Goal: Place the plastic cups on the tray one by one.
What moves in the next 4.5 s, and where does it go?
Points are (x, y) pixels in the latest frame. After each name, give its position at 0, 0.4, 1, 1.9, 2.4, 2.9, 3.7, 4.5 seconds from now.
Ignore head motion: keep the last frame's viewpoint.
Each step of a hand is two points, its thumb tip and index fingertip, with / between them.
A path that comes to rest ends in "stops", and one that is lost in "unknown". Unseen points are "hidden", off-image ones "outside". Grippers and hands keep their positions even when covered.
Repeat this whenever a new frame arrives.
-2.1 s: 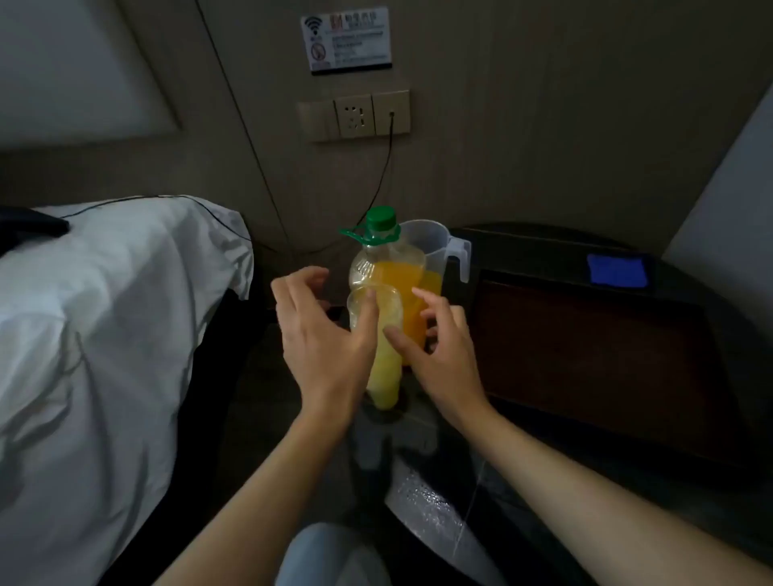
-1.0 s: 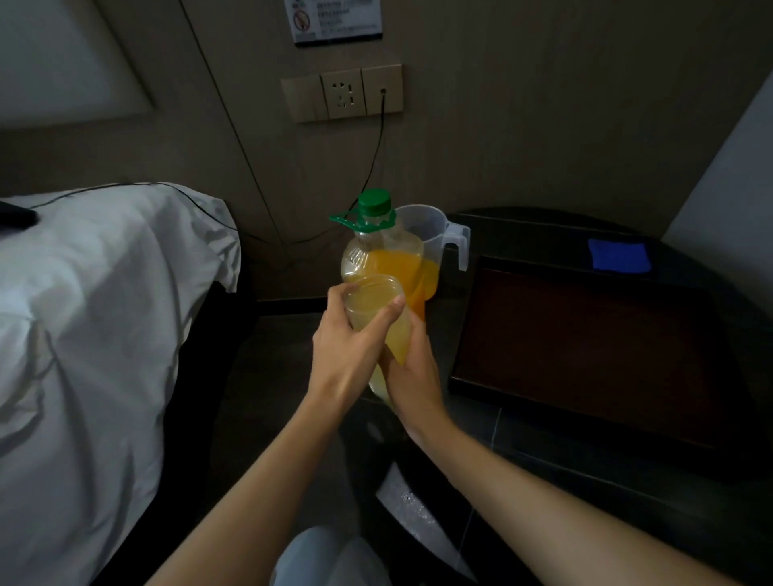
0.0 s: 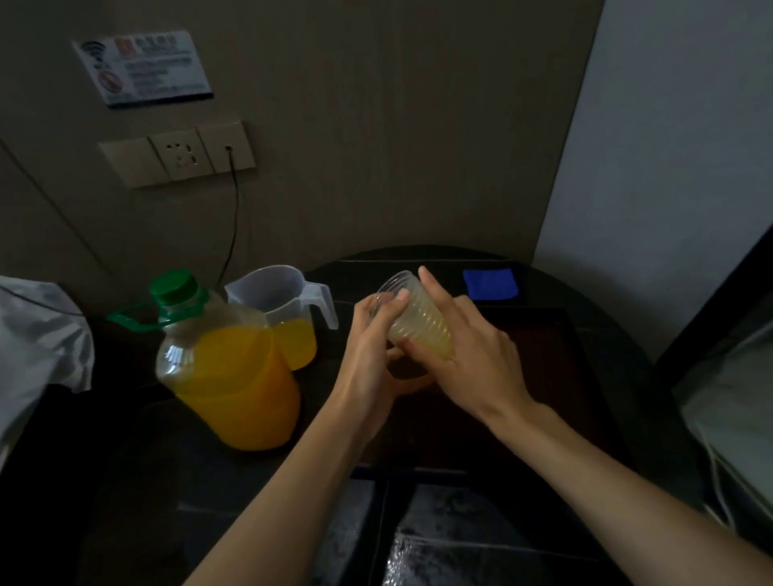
stack of clear plastic cups: (423, 326) (452, 333) (477, 345) (503, 311) (503, 314) (504, 317) (537, 317) (537, 314)
clear plastic cup: hidden hidden (443, 290) (384, 313) (380, 311) (390, 301) stops
clear plastic cup: hidden hidden hidden hidden hidden hidden (461, 227) (426, 305)
left hand: (414, 296)/(406, 289) (446, 308)/(436, 305) (453, 268)/(437, 274) (397, 316)/(372, 297) (394, 319)/(361, 290) (423, 266)/(399, 257) (454, 199)/(416, 182) (440, 301)/(408, 268)
right hand: (409, 338)/(432, 262) (438, 338)/(459, 280) (459, 320)/(477, 274) (503, 290)/(521, 246) (502, 292)/(519, 249) (504, 290)/(519, 249) (533, 279)/(538, 249) (535, 276)/(543, 248)

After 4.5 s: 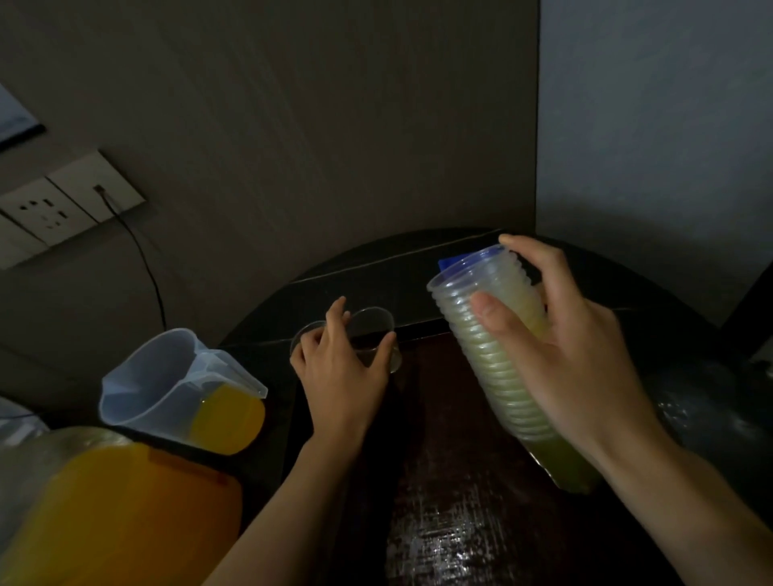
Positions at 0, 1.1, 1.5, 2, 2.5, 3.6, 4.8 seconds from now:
stack of clear plastic cups: (510, 365) (528, 370) (534, 360) (573, 351) (572, 350) (565, 355) (628, 337)
clear plastic cup: hidden hidden (489, 281) (436, 282) (435, 322) (435, 322) (468, 317)
left hand: (391, 330)/(340, 292) (484, 278)/(474, 246) (478, 259)/(438, 226) (440, 264)/(387, 248) (459, 319)/(415, 294) (458, 335)/(410, 296) (463, 218)/(423, 210)
right hand: (488, 300)/(503, 233) (499, 296)/(502, 251) (498, 287)/(501, 243) (550, 270)/(546, 227) (551, 267)/(549, 227) (545, 272)/(538, 231) (605, 233)/(601, 219)

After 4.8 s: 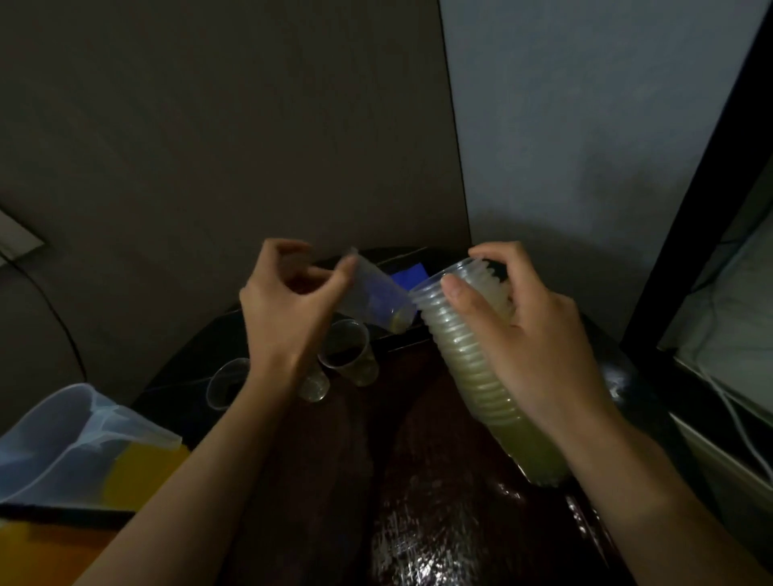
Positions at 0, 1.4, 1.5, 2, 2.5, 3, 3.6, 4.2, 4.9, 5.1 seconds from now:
stack of clear plastic cups: (487, 366) (497, 356) (497, 357) (509, 352) (533, 344) (586, 334) (584, 328) (579, 331) (451, 377) (364, 431)
clear plastic cup: (376, 294) (405, 337) (406, 338) (414, 339) (414, 339) (414, 339) hidden hidden hidden hidden
clear plastic cup: hidden hidden hidden hidden (481, 275) (448, 243) (463, 318) stops
left hand: (348, 256)/(315, 247) (428, 340)/(391, 308) (428, 338)/(390, 309) (474, 259)/(483, 260) (467, 294)/(469, 263) (426, 249)/(413, 223) (477, 329)/(445, 285) (476, 338)/(442, 279) (375, 320)/(402, 278) (298, 391)/(316, 338)
right hand: (449, 274)/(466, 253) (478, 260)/(489, 241) (477, 261)/(486, 240) (479, 270)/(491, 260) (501, 270)/(499, 252) (576, 232)/(562, 227) (599, 228)/(573, 220) (588, 229)/(565, 225) (401, 291)/(418, 286) (281, 371)/(320, 341)

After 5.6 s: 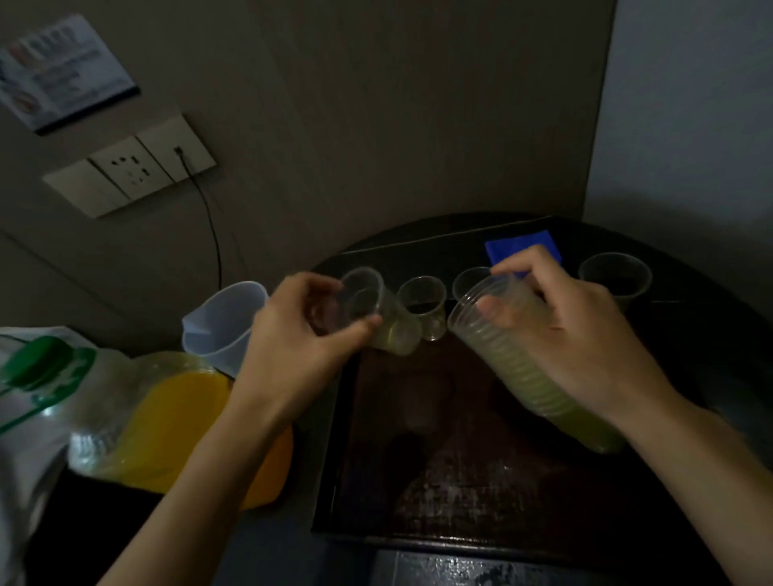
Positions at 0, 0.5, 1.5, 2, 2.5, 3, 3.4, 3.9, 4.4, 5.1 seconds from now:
stack of clear plastic cups: (531, 362) (536, 366) (540, 365) (543, 368) (540, 370) (590, 355) (589, 349) (584, 352) (582, 354) (560, 359)
clear plastic cup: (379, 313) (376, 359) (410, 357) stops
clear plastic cup: hidden hidden hidden (495, 309) (490, 312) (446, 327) (436, 346) (434, 348) (433, 348) (450, 349)
left hand: (378, 317)/(346, 288) (394, 356)/(355, 337) (413, 326)/(375, 284) (507, 321)/(496, 270) (486, 307)/(479, 284) (450, 348)/(424, 296) (458, 367)/(427, 314) (451, 372)/(424, 314) (444, 380)/(422, 312) (558, 335)/(521, 270)
right hand: (489, 294)/(490, 278) (497, 297)/(496, 280) (500, 293)/(508, 282) (527, 273)/(517, 301) (519, 280)/(498, 299) (579, 251)/(556, 279) (583, 249)/(560, 275) (575, 250)/(555, 279) (570, 258)/(557, 285) (550, 263)/(524, 276)

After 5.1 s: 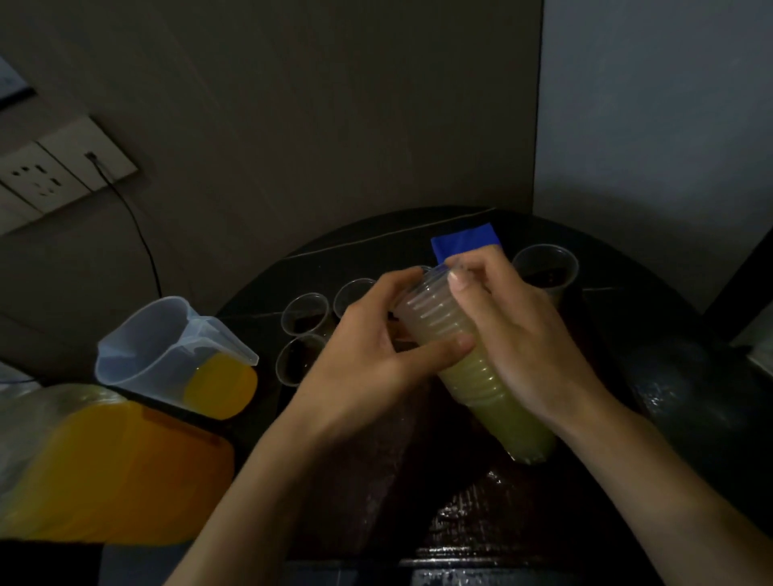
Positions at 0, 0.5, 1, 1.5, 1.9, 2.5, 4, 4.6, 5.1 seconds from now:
stack of clear plastic cups: (475, 362) (486, 363) (547, 340) (553, 344) (551, 344) (550, 345) (642, 324) stops
clear plastic cup: (431, 306) (431, 294) (411, 318) (428, 340) (429, 340) (430, 341) (443, 348) stops
clear plastic cup: hidden hidden hidden hidden hidden hidden (474, 255) (502, 338) (498, 338)
left hand: (468, 338)/(438, 271) (422, 261)/(434, 269) (431, 327)/(391, 288) (454, 352)/(413, 313) (455, 353)/(416, 311) (461, 358)/(417, 310) (465, 223)/(451, 209) (543, 364)/(498, 302) (528, 364)/(493, 304)
right hand: (456, 263)/(439, 277) (462, 272)/(445, 280) (535, 232)/(514, 246) (535, 231)/(525, 250) (536, 227)/(525, 250) (530, 230)/(525, 254) (649, 182)/(630, 230) (647, 179)/(646, 229) (651, 175)/(649, 227)

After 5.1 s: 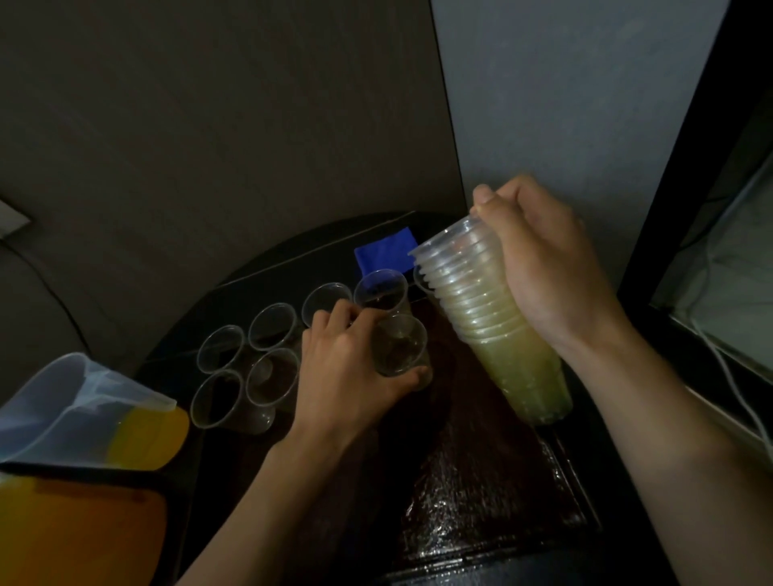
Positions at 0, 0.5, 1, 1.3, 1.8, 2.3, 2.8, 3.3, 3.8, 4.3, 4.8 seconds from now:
stack of clear plastic cups: (493, 321) (480, 336) (469, 359) (514, 331) (559, 302) (554, 300) (537, 304) (393, 344) (220, 494) (244, 489) (262, 448)
clear plastic cup: hidden hidden (406, 315) (358, 254) (467, 314) (468, 324) (467, 326) (455, 337) (442, 348) stops
clear plastic cup: hidden hidden hidden hidden hidden hidden hidden hidden (167, 450) (137, 435) (187, 471)
left hand: (426, 371)/(394, 314) (406, 333)/(403, 276) (399, 284)/(408, 279) (309, 223)/(329, 221) (491, 327)/(453, 265) (494, 343)/(457, 280) (492, 346)/(457, 289) (382, 303)/(352, 249) (131, 439)/(187, 412) (62, 452)/(113, 420) (211, 476)/(174, 444)
right hand: (479, 182)/(489, 231) (442, 218)/(459, 255) (416, 249)/(426, 290) (494, 186)/(487, 243) (601, 144)/(589, 210) (603, 140)/(576, 204) (588, 145)/(552, 200) (392, 184)/(373, 241) (124, 429)/(181, 398) (169, 426)/(214, 405) (212, 366)/(245, 351)

